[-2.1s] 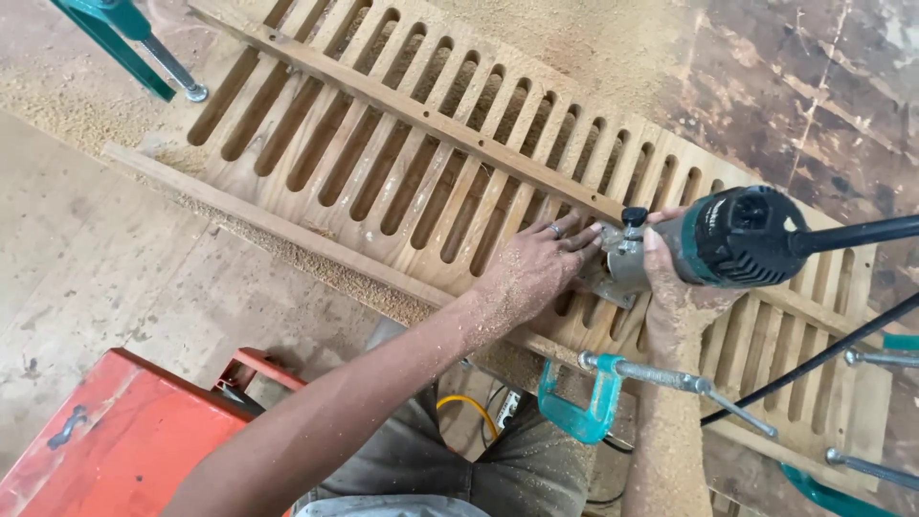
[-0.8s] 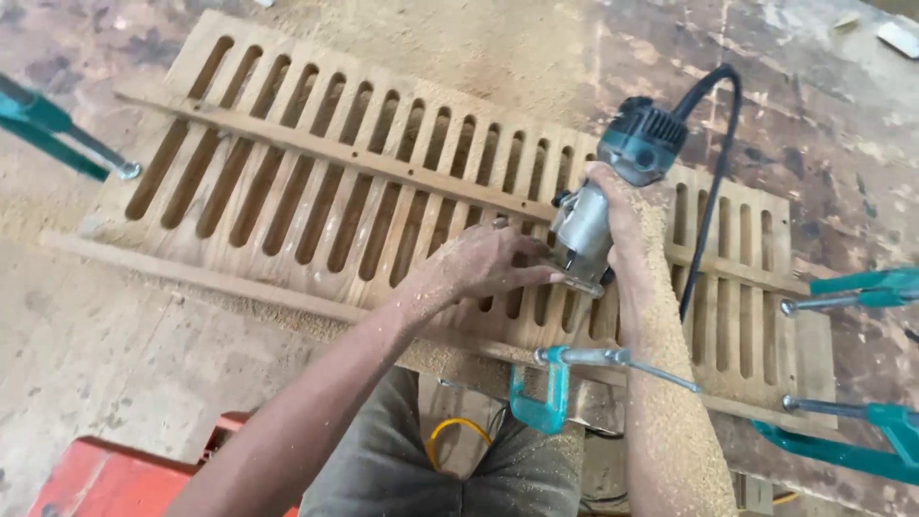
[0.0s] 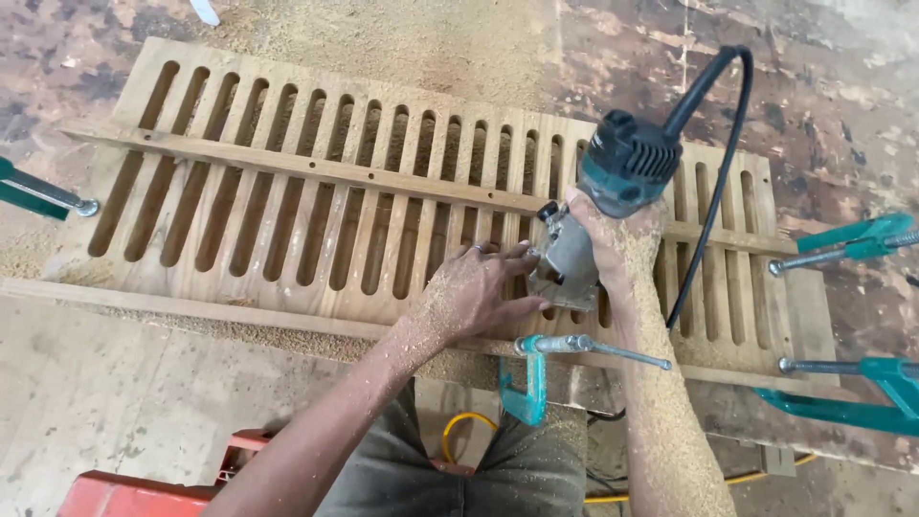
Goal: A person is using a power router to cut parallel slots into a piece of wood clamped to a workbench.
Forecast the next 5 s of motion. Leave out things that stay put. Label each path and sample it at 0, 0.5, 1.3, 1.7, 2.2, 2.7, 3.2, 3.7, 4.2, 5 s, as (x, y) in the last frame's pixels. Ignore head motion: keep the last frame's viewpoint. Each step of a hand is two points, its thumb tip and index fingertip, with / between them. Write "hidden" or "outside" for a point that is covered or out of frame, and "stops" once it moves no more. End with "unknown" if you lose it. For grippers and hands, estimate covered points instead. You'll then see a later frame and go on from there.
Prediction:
teal and black trim router: (606, 198) (614, 235) (617, 242) (631, 228) (612, 219) (616, 213) (616, 214) (616, 214) (615, 223) (612, 258)
left hand: (547, 301)/(538, 260) (528, 323)/(534, 268) (536, 313)/(536, 261) (515, 297)/(521, 277) (515, 279)/(535, 242) (536, 279)/(536, 234) (525, 274)/(536, 232) (533, 270)/(542, 234) (538, 294)/(535, 255) (530, 329)/(531, 297)
right hand: (553, 188)/(605, 167) (558, 230)/(567, 225) (573, 240)/(621, 204) (566, 237)/(565, 248) (563, 215)/(578, 208) (572, 209)/(602, 183) (576, 208)/(616, 174) (568, 217)/(595, 192) (571, 231)/(601, 201) (566, 265)/(591, 233)

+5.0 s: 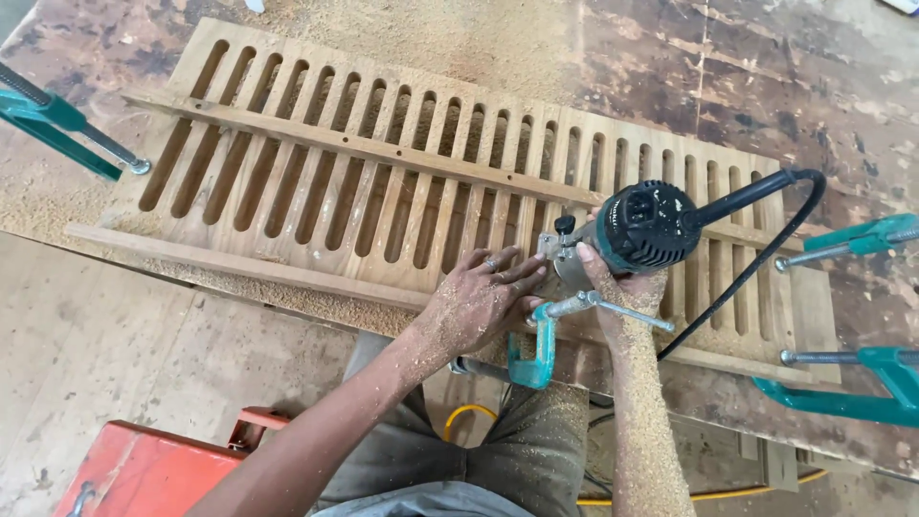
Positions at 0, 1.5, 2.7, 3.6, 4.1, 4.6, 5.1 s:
teal and black trim router: (622, 238) (618, 227) (617, 229) (616, 258) (617, 242) (622, 241) (615, 251)
left hand: (541, 302)/(543, 275) (517, 317)/(572, 314) (498, 280)/(527, 278) (527, 344)/(549, 246) (521, 346)/(533, 258) (537, 362)/(566, 321) (509, 356)/(513, 279)
right hand: (578, 242)/(604, 212) (567, 234)/(591, 205) (570, 241)/(594, 211) (558, 271)/(596, 236) (569, 253)/(601, 219) (560, 255)/(601, 224) (555, 267)/(585, 232)

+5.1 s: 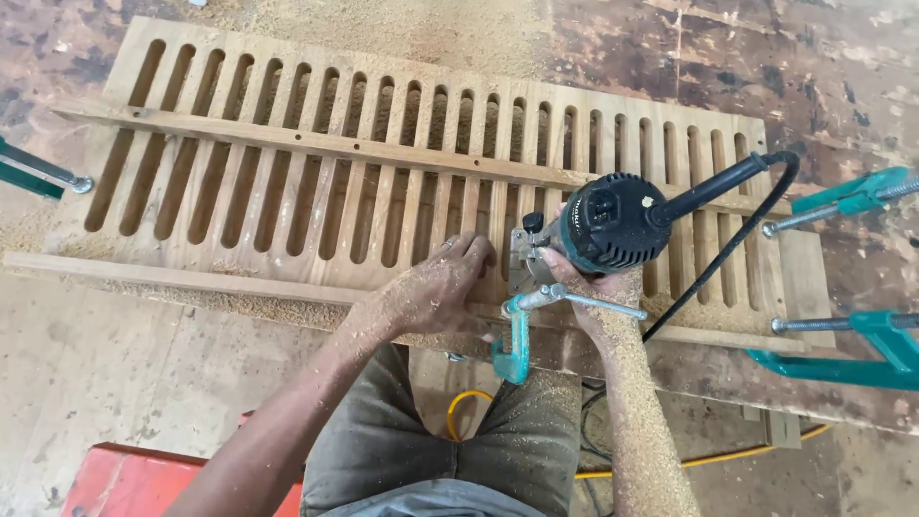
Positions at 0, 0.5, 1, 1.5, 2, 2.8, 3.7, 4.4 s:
teal and black trim router: (589, 233) (591, 221) (592, 221) (592, 236) (594, 244) (592, 250) stops
left hand: (487, 350)/(486, 270) (508, 347)/(544, 298) (516, 345)/(530, 312) (501, 352)/(512, 227) (504, 333)/(525, 234) (504, 335)/(519, 240) stops
right hand: (528, 254)/(555, 215) (518, 228)/(562, 199) (517, 224)/(566, 196) (521, 248)/(557, 208) (527, 262)/(556, 218) (525, 266)/(554, 228) (538, 265)/(576, 225) (540, 268)/(569, 233)

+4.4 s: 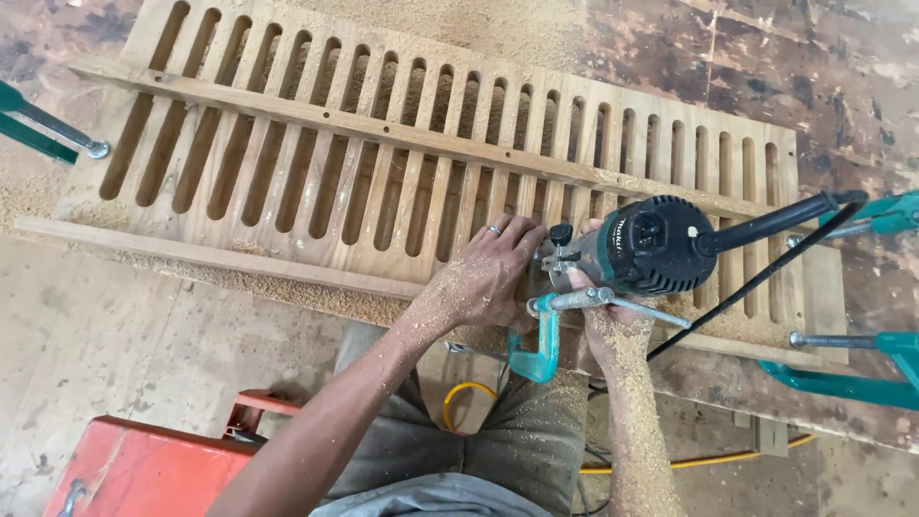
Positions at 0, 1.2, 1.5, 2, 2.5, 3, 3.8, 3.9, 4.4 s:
teal and black trim router: (622, 251) (630, 217) (633, 206) (634, 192) (632, 181) stops
left hand: (527, 329)/(543, 233) (528, 331)/(542, 218) (519, 327)/(538, 217) (518, 330)/(537, 216) (528, 327)/(536, 215) (533, 330)/(537, 214) (530, 328)/(534, 215) (530, 328)/(536, 215) (535, 339)/(541, 219)
right hand: (569, 264)/(602, 230) (565, 229)/(605, 198) (569, 222)/(602, 194) (585, 203)/(641, 179) (578, 197)/(613, 161) (580, 186)/(611, 153) (579, 182)/(610, 150) (580, 182)/(613, 150) (587, 183)/(625, 155)

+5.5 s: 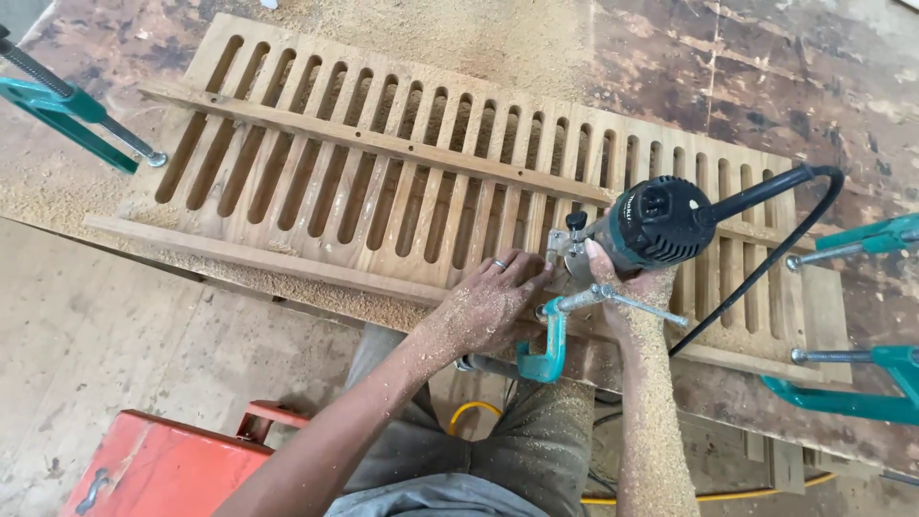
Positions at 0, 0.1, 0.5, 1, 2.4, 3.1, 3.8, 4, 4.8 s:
teal and black trim router: (632, 233) (634, 238) (636, 226) (634, 220) (633, 221) (629, 234) (628, 256) (631, 260) (631, 242)
left hand: (533, 335)/(547, 274) (529, 337)/(546, 274) (552, 302)/(591, 294) (599, 264)/(584, 282) (604, 265)/(603, 273) (504, 273)/(490, 282) (523, 302)/(543, 287) (519, 304)/(539, 282) (536, 298)/(545, 267)
right hand: (577, 235)/(628, 206) (573, 242)/(605, 214) (580, 234)/(616, 205) (578, 225)/(633, 195) (585, 233)/(613, 206) (569, 233)/(629, 210) (559, 257)/(599, 233) (562, 261)/(597, 236) (569, 249)/(594, 221)

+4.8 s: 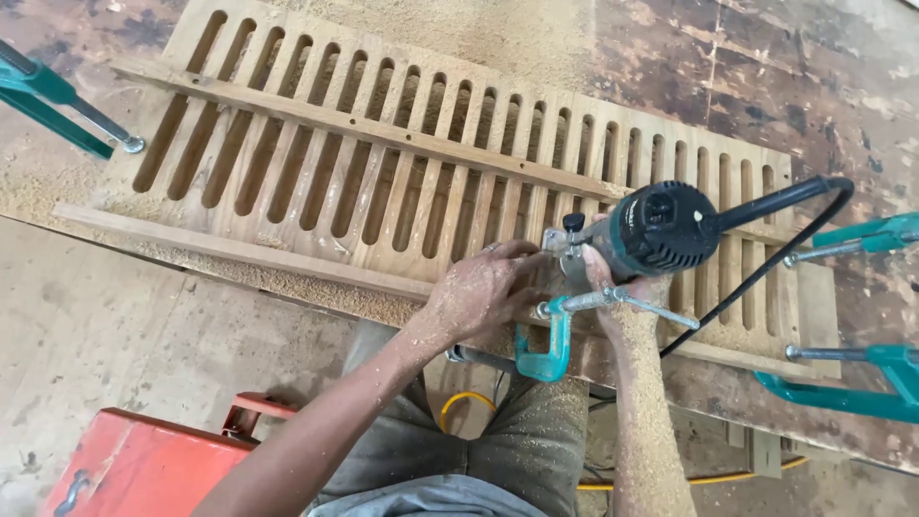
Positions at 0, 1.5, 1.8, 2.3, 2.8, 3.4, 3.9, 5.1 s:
teal and black trim router: (635, 238) (638, 197) (633, 223) (638, 217) (642, 189) (640, 164) (664, 171) (669, 219)
left hand: (536, 295)/(545, 263) (550, 254)/(556, 231) (541, 275)/(550, 253) (553, 279)/(563, 224) (558, 271)/(562, 219) (578, 254)/(567, 219) (602, 262)/(590, 229) (576, 290)/(582, 240)
right hand: (571, 245)/(597, 216) (586, 186)/(611, 169) (584, 226)/(606, 189) (588, 210)/(619, 189) (595, 170)/(617, 159) (605, 136)/(641, 131) (625, 143)/(656, 143) (618, 207)/(641, 198)

